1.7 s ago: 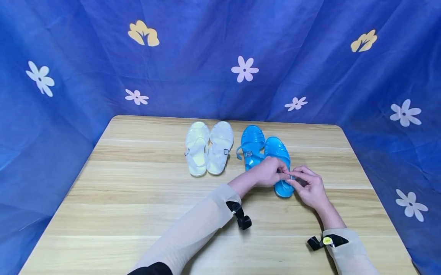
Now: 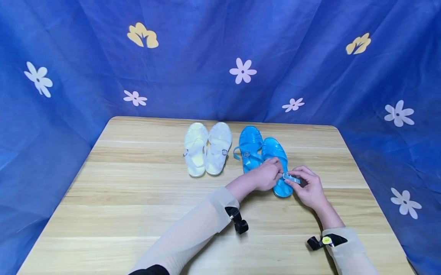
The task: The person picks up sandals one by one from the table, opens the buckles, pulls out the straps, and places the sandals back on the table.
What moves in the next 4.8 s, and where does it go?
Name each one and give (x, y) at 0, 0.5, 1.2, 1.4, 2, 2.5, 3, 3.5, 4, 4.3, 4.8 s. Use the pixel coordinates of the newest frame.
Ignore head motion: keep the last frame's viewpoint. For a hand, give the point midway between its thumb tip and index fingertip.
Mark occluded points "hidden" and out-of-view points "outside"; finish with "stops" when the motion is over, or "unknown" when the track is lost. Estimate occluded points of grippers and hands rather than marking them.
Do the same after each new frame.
left hand: (271, 175) (270, 175) (268, 173) (269, 173) (272, 176) (270, 174) (270, 173) (272, 175) (266, 168) (266, 166) (266, 162)

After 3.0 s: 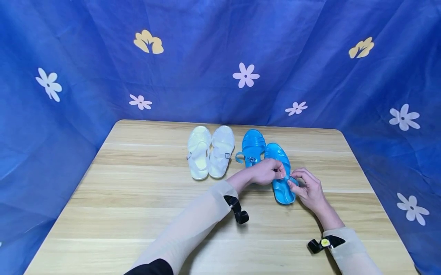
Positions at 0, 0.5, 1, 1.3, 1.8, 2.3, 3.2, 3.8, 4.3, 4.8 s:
blue jelly sandal: (280, 173) (280, 173) (282, 173) (282, 174) (281, 174) (281, 174) (281, 174) (281, 170) (282, 163) (282, 160)
left hand: (273, 176) (275, 178) (269, 171) (269, 170) (269, 165) (273, 170) (267, 189) (269, 182) (268, 176) (268, 167)
right hand: (279, 180) (277, 181) (282, 181) (281, 181) (279, 180) (279, 183) (283, 191) (283, 186) (283, 177) (283, 172)

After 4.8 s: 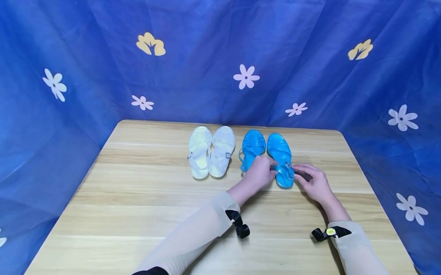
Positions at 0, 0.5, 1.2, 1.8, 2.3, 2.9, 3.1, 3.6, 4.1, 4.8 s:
white jelly sandal: (222, 152) (222, 152) (222, 152) (222, 152) (222, 152) (221, 152) (222, 152) (222, 160) (221, 170) (222, 176)
left hand: (268, 167) (265, 165) (266, 166) (245, 163) (212, 160) (206, 164) (207, 165) (210, 174) (209, 188) (208, 196)
right hand: (283, 172) (280, 170) (280, 169) (270, 171) (232, 167) (208, 164) (209, 165) (213, 174) (212, 187) (213, 196)

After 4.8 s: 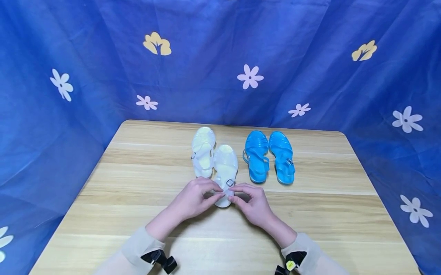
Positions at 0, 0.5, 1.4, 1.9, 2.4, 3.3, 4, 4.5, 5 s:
left hand: (212, 196) (214, 182) (221, 184) stops
right hand: (217, 195) (221, 185) (223, 184) (225, 183) (226, 183) (225, 183) (224, 183) (222, 182) (225, 184)

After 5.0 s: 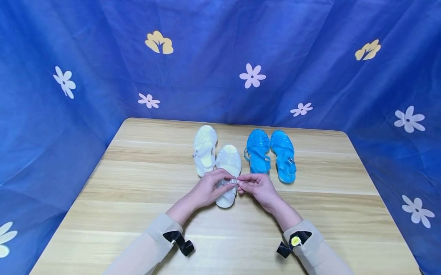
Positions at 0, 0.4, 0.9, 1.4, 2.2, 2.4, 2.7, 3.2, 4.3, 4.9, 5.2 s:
left hand: (223, 184) (223, 184) (224, 184) (222, 182) (216, 182) (214, 183) (216, 183) (211, 183) (210, 182) (211, 176) (204, 179)
right hand: (227, 182) (225, 185) (223, 185) (226, 185) (222, 186) (219, 186) (217, 186) (223, 186) (225, 187) (224, 188) (226, 193)

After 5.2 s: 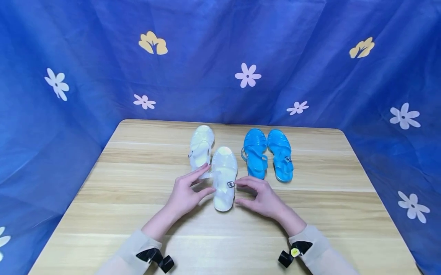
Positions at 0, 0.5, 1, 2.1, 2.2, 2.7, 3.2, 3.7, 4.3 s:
white jelly sandal: (224, 179) (225, 178) (226, 166) (228, 153) stops
left hand: (201, 179) (205, 194) (206, 179) (206, 168) (204, 170) (182, 165) (181, 157) (183, 160) (183, 161)
right hand: (223, 194) (219, 194) (221, 178) (223, 165) (224, 166) (216, 162) (193, 165) (185, 158) (182, 156)

